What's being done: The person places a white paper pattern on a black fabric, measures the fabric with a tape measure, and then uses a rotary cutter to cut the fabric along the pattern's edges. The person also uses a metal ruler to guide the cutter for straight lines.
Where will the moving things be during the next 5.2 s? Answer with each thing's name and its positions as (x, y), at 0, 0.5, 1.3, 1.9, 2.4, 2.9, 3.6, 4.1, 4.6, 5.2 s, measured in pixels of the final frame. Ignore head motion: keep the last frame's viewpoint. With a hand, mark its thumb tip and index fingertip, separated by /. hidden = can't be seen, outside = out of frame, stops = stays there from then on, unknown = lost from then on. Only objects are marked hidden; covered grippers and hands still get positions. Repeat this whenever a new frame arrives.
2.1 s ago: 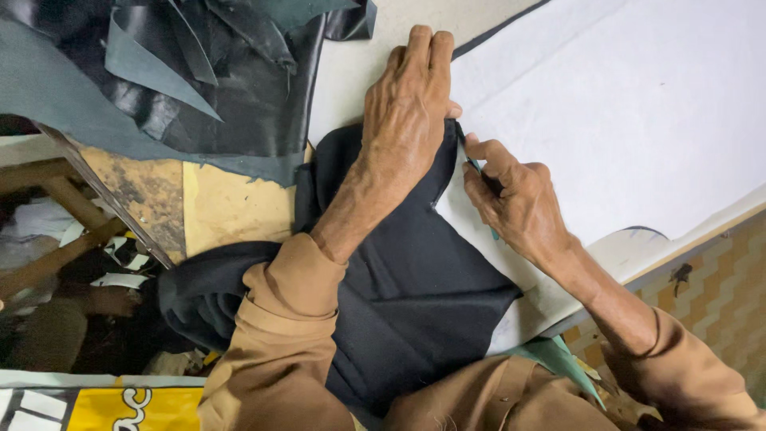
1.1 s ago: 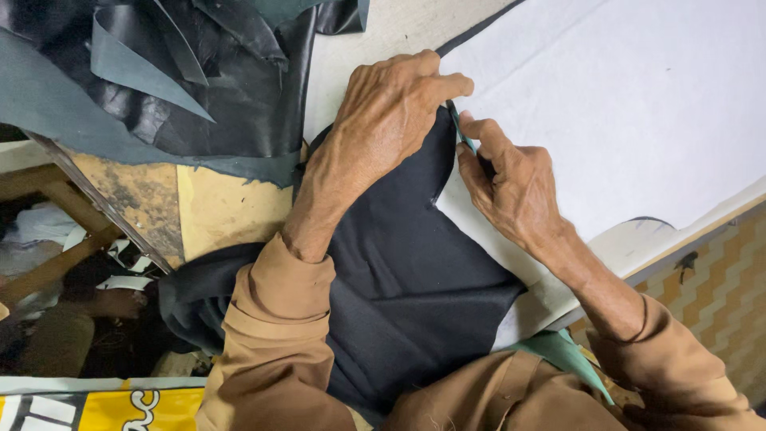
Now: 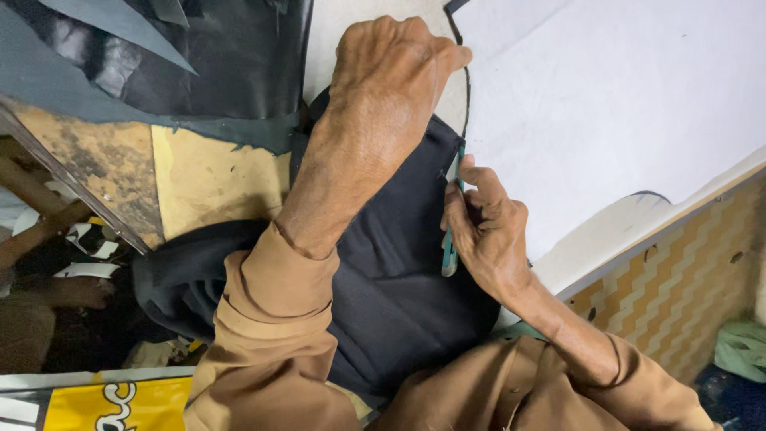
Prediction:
teal utility knife: (452, 213) (438, 231) (434, 244) (544, 248) (758, 202) outside outside hidden hidden outside
large black fabric piece: (381, 275) (377, 284) (375, 281) (414, 294) (373, 267) (349, 276) stops
left hand: (433, 65)/(461, 44) (410, 85)/(456, 46) (414, 71)/(462, 45) (397, 112)/(438, 65) (529, 293)/(522, 247) (615, 167)/(603, 137) (575, 34)/outside (585, 37)/outside (726, 125)/(732, 72) (722, 126)/(723, 83)
right hand: (450, 184)/(456, 173) (440, 209)/(443, 200) (427, 245)/(436, 228) (541, 267)/(553, 234) (761, 210)/(751, 202) outside outside unknown

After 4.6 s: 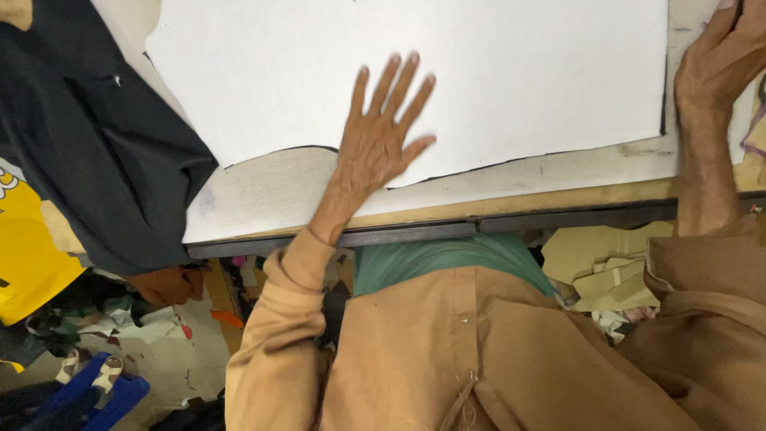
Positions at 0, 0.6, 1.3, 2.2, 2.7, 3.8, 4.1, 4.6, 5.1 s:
long metal ruler: hidden hidden hidden hidden hidden outside outside outside (510, 352)
left hand: (440, 133)/(434, 74) (402, 118)/(387, 66) (422, 35)/outside (381, 123)/(355, 71) (511, 292)/(538, 279) (475, 377)/(486, 369) (476, 397)/(492, 389) outside (340, 336)/(344, 316)
right hand: (738, 8)/outside (517, 50)/outside outside (633, 100)/(725, 56) (529, 417)/outside outside outside outside (522, 362)/(533, 326)

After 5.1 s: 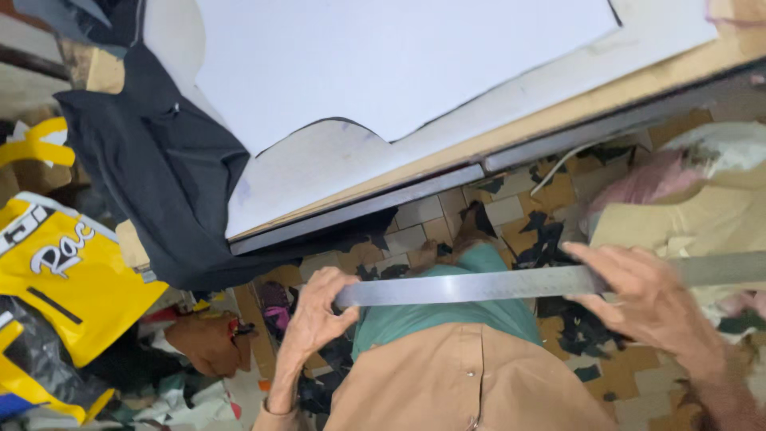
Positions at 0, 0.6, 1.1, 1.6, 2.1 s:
long metal ruler: (551, 281) outside outside outside outside
left hand: (355, 307)/(355, 283) (255, 92)/(239, 57) (244, 26)/outside (218, 41)/(215, 16) (217, 33)/(220, 13)
right hand: (574, 300)/(570, 246) outside outside outside outside

